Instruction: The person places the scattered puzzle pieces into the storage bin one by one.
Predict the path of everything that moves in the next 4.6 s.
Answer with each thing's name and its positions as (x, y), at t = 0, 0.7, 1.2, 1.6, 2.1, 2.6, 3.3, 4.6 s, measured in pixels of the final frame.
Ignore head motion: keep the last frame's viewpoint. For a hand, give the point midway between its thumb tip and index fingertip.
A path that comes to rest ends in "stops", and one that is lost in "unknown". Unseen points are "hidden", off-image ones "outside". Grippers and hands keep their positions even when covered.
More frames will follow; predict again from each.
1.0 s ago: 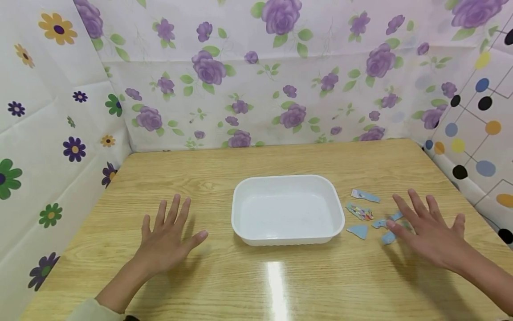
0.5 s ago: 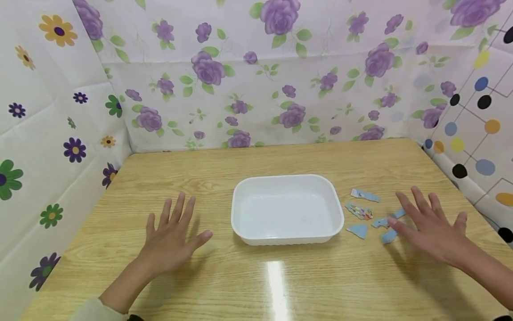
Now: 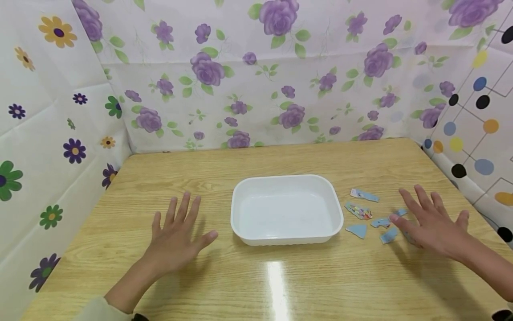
right hand: (390, 199) (388, 195) (384, 190) (386, 184) (385, 179) (379, 178) (376, 181) (363, 183)

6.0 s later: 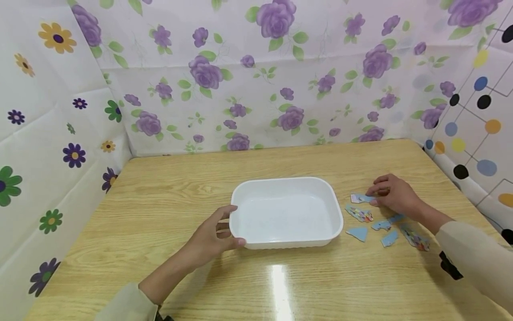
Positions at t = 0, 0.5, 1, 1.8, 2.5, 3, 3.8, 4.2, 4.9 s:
blue and white puzzle piece: (363, 199) (363, 200) (364, 196) (360, 179) (347, 169) (335, 167) (312, 170) (301, 172) (286, 176)
right hand: (363, 196) (363, 196) (364, 193) (359, 177) (348, 169) (338, 165) (316, 168) (305, 169) (290, 173)

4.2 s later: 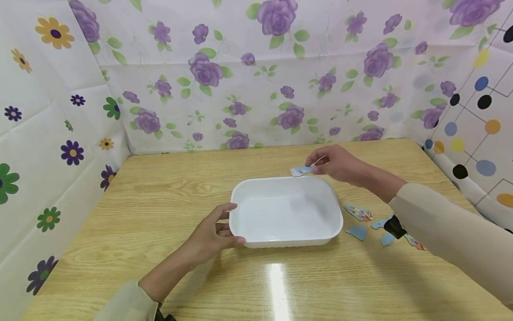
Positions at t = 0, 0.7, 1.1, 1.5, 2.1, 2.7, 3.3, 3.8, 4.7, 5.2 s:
blue and white puzzle piece: (301, 171) (286, 175) (277, 179) (269, 182) (257, 191) (257, 210) stops
right hand: (305, 168) (290, 172) (281, 177) (273, 179) (261, 188) (253, 188) (256, 182) (280, 170) (324, 167) (350, 169)

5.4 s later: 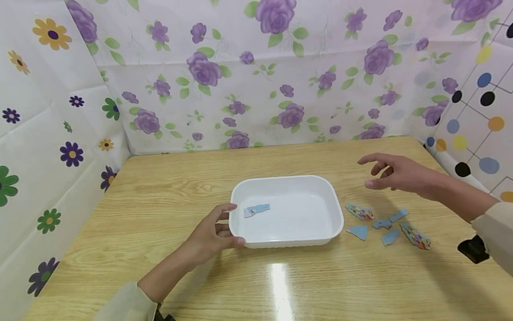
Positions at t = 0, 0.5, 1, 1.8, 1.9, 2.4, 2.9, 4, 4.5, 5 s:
multicolored puzzle piece: (415, 235) (415, 235) (415, 235) (415, 235) (415, 235) (415, 235) (416, 236) (417, 230) (407, 206) (395, 198)
right hand: (357, 172) (371, 183) (388, 199) (404, 212) (406, 216) (407, 227) (408, 232) (410, 224) (399, 202) (388, 195)

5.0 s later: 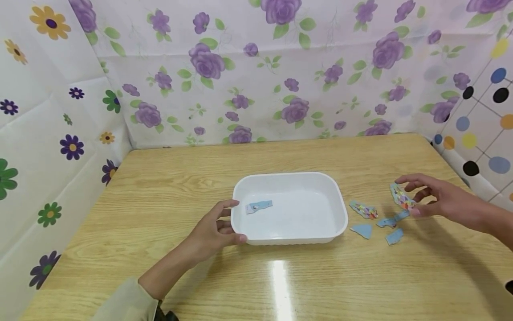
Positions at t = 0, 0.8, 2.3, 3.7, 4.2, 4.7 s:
multicolored puzzle piece: (402, 197) (391, 182) (340, 168) (295, 188) (283, 202) (284, 205)
right hand: (394, 194) (383, 178) (334, 166) (290, 186) (281, 193) (284, 190)

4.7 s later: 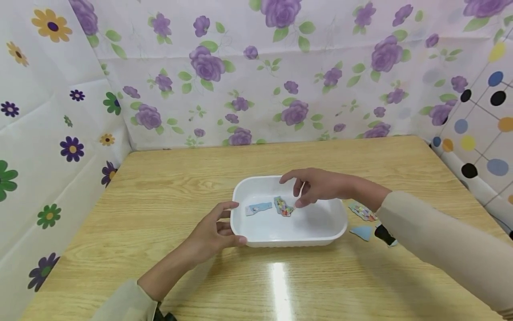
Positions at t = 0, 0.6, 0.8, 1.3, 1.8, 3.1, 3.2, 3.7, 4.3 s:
right hand: (284, 192) (305, 180) (316, 176) (346, 178) (372, 183) (402, 211) (402, 214) (396, 216) (395, 216)

